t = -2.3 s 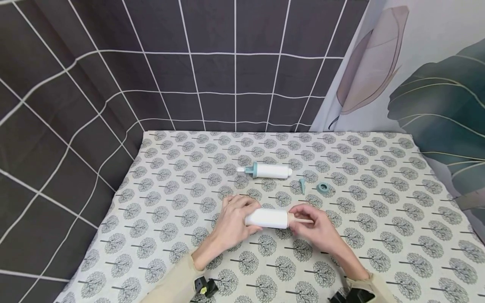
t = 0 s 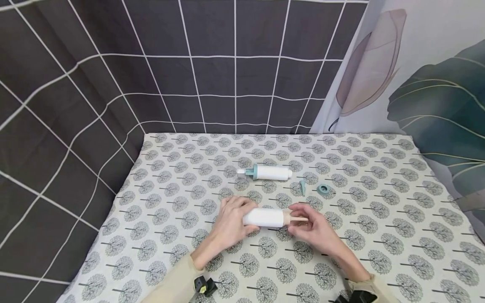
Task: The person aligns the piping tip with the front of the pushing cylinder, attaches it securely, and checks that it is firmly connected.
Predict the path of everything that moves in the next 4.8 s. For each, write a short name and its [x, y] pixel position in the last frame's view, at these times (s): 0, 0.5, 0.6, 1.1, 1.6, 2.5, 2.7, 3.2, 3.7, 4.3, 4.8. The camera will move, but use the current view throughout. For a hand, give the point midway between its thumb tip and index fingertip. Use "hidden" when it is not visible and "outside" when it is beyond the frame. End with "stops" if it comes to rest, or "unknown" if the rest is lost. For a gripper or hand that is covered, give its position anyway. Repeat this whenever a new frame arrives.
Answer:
beige piping tip with collar: [293, 219] [290, 219] [289, 219] [285, 218] [282, 217] [280, 215] [280, 215] [280, 215] [286, 218] stops
left hand: [262, 220] [260, 219] [259, 219] [257, 218] [254, 217] [253, 215] [253, 214] [256, 207] [271, 194] [289, 191] [296, 189]
right hand: [292, 221] [300, 217] [300, 217] [302, 217] [301, 217] [302, 216] [303, 217] [305, 216] [313, 212] [326, 203] [331, 199]

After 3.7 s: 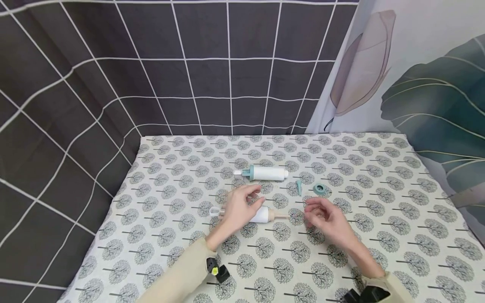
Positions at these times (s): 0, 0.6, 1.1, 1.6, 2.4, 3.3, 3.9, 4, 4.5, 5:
left hand: [267, 194] [285, 190] [292, 189] [298, 186] [304, 185] stops
right hand: [310, 211] [322, 202] [327, 198] [328, 195] [330, 193] [329, 192] [326, 192] stops

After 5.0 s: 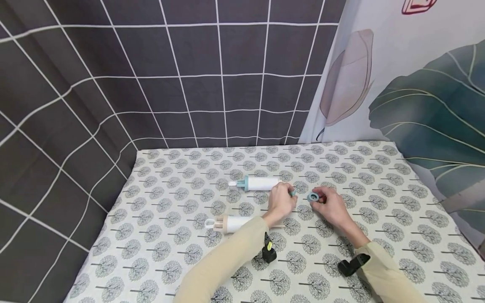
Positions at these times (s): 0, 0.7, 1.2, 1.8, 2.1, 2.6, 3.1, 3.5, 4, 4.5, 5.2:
teal piping tip: [292, 194] [291, 196] [293, 204] [293, 203] [291, 203] [289, 202] [286, 203] [285, 203] [285, 204] [282, 205] [280, 208]
teal screw collar: [313, 197] [313, 197] [312, 199] [310, 200] [307, 202] [304, 202] [301, 204] [297, 206] [295, 207] [290, 207] [288, 207]
left hand: [300, 194] [298, 196] [297, 198] [295, 198] [293, 197] [290, 196] [285, 198] [283, 198] [283, 200] [281, 202] [279, 206]
right hand: [317, 198] [316, 199] [317, 201] [315, 203] [313, 205] [309, 205] [307, 210] [304, 212] [300, 213] [295, 212] [293, 212]

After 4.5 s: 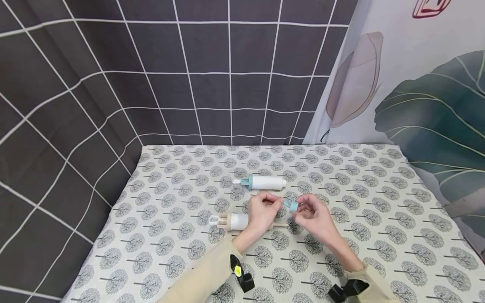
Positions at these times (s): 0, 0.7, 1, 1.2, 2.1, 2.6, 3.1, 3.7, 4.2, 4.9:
teal piping tip: [286, 204] [284, 207] [285, 209] [286, 210] [292, 211] [294, 212] [297, 213] [298, 213] stops
left hand: [286, 201] [283, 205] [286, 206] [286, 207] [289, 212] stops

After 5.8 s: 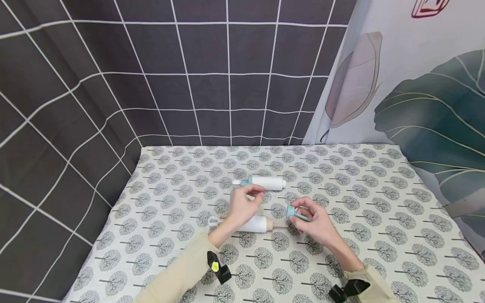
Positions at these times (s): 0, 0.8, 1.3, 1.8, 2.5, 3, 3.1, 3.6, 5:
white piping cylinder with teal plunger: [262, 183] [262, 183] [263, 183] [263, 183] [264, 184] [264, 185] [264, 185] [264, 187] [258, 197]
left hand: [268, 195] [257, 179] [262, 177] [264, 178] [265, 182] [266, 183] [266, 183] [267, 187] [259, 198]

